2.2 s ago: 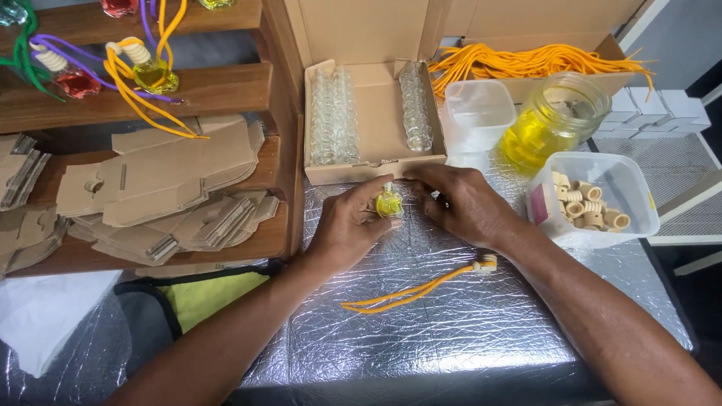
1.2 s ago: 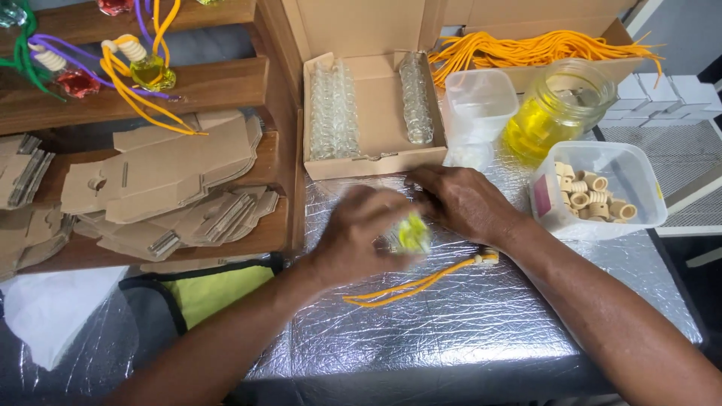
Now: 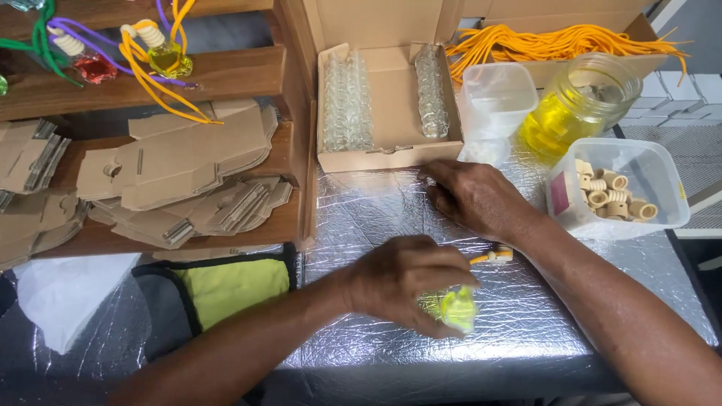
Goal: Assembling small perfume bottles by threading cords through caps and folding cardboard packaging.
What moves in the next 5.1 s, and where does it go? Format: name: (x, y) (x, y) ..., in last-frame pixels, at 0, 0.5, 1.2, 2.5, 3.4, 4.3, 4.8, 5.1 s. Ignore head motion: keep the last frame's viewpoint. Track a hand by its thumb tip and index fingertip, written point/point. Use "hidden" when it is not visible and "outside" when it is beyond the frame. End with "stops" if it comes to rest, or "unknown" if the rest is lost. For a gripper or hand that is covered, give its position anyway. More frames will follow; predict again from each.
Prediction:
small glass bottle of yellow perfume: (457, 308) (433, 242) (428, 220) (429, 225) (422, 215) (403, 199) stops
wooden cap with orange cord: (483, 258) (483, 258) (483, 258) (483, 258) (483, 258) (483, 258) (483, 258) (433, 271)
left hand: (449, 304)/(460, 262) (434, 258)/(439, 219) (436, 251)/(440, 209) (428, 241)/(435, 199) (423, 233)/(429, 193) (402, 217)/(414, 177) (407, 219)/(413, 181) (412, 220)/(415, 185)
right hand: (431, 190)/(425, 179) (433, 192)/(425, 180) (432, 191)/(426, 182) (442, 195)/(427, 181) (437, 196)/(429, 183) (434, 195)/(424, 182) (482, 277)/(510, 247) (477, 262)/(477, 253)

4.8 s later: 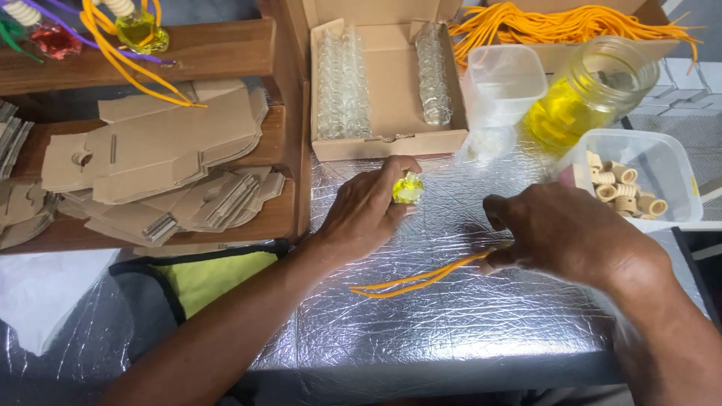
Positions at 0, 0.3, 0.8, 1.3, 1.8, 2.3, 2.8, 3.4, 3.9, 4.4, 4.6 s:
small glass bottle of yellow perfume: (407, 188) (406, 187) (405, 180) (401, 175) (406, 178) (412, 185) (413, 189) (399, 188) (406, 193) (414, 200) (416, 205)
wooden cap with orange cord: (444, 270) (435, 265) (412, 256) (412, 256) (417, 258) (424, 225) (428, 225) (418, 225) (432, 232) (443, 235) (444, 242)
left hand: (407, 210)/(414, 170) (412, 212)/(416, 174) (412, 199)/(415, 160) (404, 194)/(405, 165) (413, 195)/(409, 162) (418, 198)/(421, 172) (409, 200)/(424, 175) (419, 192)/(427, 173) (423, 200)/(424, 196) (428, 216)/(426, 191) (431, 221)/(426, 197)
right hand: (484, 271)/(514, 240) (480, 255)/(480, 246) (426, 329)/(388, 330) (564, 316)/(544, 315) (444, 221)/(468, 217) (436, 189)/(443, 173) (430, 196)/(416, 169) (433, 195)/(418, 169) (435, 204)/(422, 176) (444, 202)/(429, 175) (434, 197)/(456, 194)

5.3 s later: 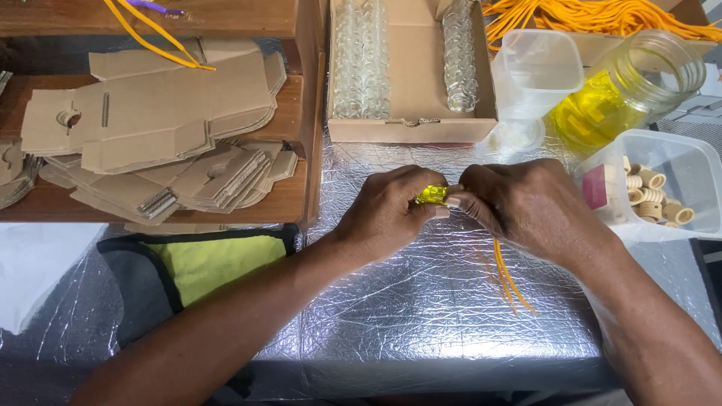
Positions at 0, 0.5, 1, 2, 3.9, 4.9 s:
small glass bottle of yellow perfume: (431, 195) (430, 193) (430, 191) (425, 191) (423, 181) (422, 185)
wooden cap with orange cord: (499, 254) (502, 243) (514, 247) (524, 274) (455, 164) (443, 175)
left hand: (444, 213)/(445, 188) (446, 210)/(445, 185) (442, 207)/(442, 182) (444, 204)/(444, 180) (560, 398)/(583, 383) (159, 161)/(161, 125)
right hand: (454, 198)/(479, 199) (459, 196)/(472, 187) (453, 211)/(446, 157) (453, 188)/(454, 183) (460, 175)/(460, 162) (442, 197)/(444, 160)

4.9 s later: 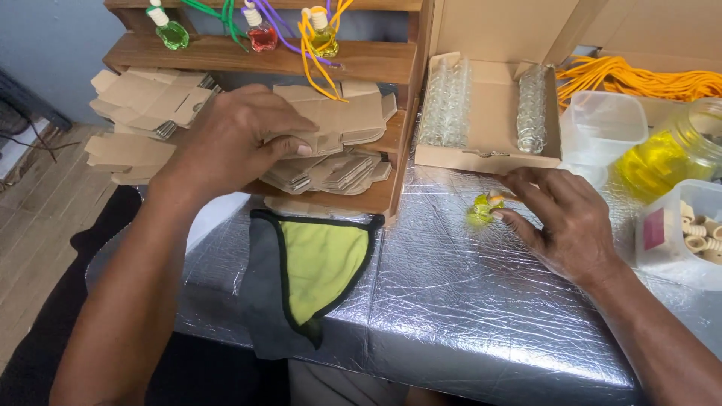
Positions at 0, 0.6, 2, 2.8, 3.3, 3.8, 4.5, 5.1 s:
wooden cap with orange cord: (503, 200) (520, 200) (548, 216) stops
die-cut cardboard box blank: hidden hidden (318, 178) (480, 323) (499, 370) (478, 278) (485, 287) (476, 284)
left hand: (305, 150)/(312, 127) (294, 186)/(295, 175) (301, 185)/(307, 184) (467, 380)/(491, 351) (509, 335)/(516, 298) (441, 256)/(434, 218) (459, 291)/(463, 250) (458, 295)/(469, 245)
right hand: (499, 210)/(504, 180) (491, 209)/(482, 196) (353, 192)/(351, 186) (555, 360)/(547, 260) (510, 308)/(512, 331) (492, 287)/(490, 254) (490, 351)/(503, 267) (478, 321)/(483, 250)

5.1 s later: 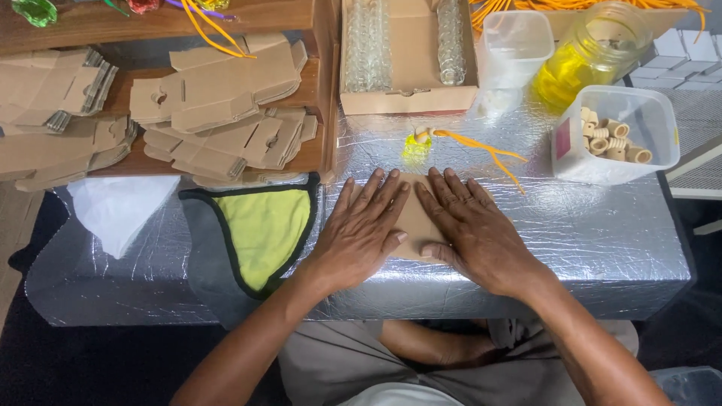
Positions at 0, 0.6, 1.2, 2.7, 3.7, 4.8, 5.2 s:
die-cut cardboard box blank: (417, 219) (440, 220) (439, 216) (428, 220) (429, 216) (429, 238) (436, 246)
left hand: (404, 232)/(408, 184) (371, 239)/(369, 189) (396, 233)/(399, 186) (411, 254)/(410, 194) (389, 217)/(385, 186) (395, 203)/(397, 182) (405, 211)/(401, 177)
right hand: (422, 251)/(419, 186) (485, 297)/(486, 199) (481, 290)/(479, 198) (438, 252)/(444, 191) (432, 251)/(436, 184) (460, 192)/(449, 183) (459, 199)/(451, 187)

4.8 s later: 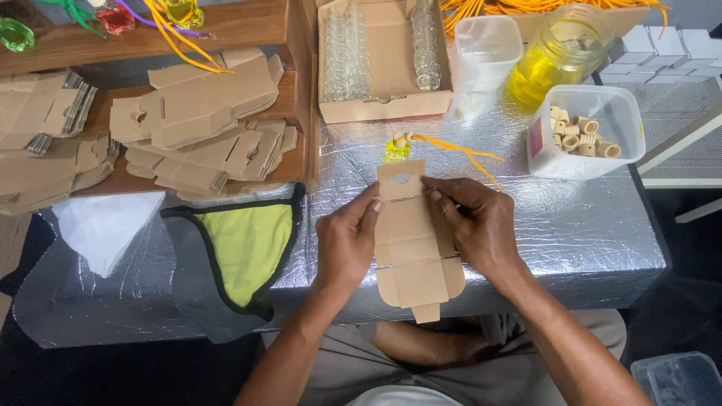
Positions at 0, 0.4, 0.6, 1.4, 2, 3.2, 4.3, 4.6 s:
die-cut cardboard box blank: (411, 239) (417, 247) (420, 247) (424, 246) (411, 250) (400, 266) (408, 268) (410, 269)
left hand: (376, 207)/(377, 187) (386, 214)/(380, 181) (398, 216)/(387, 182) (398, 215)/(397, 201) (386, 215)/(385, 203) (387, 217)/(391, 202) (382, 222)/(385, 211) (385, 222)/(387, 213)
right hand: (437, 193)/(426, 185) (438, 200)/(429, 189) (437, 204)/(429, 194) (458, 194)/(446, 197) (445, 210)/(437, 192) (430, 230)/(418, 210) (438, 211)/(436, 210) (440, 208)/(434, 201)

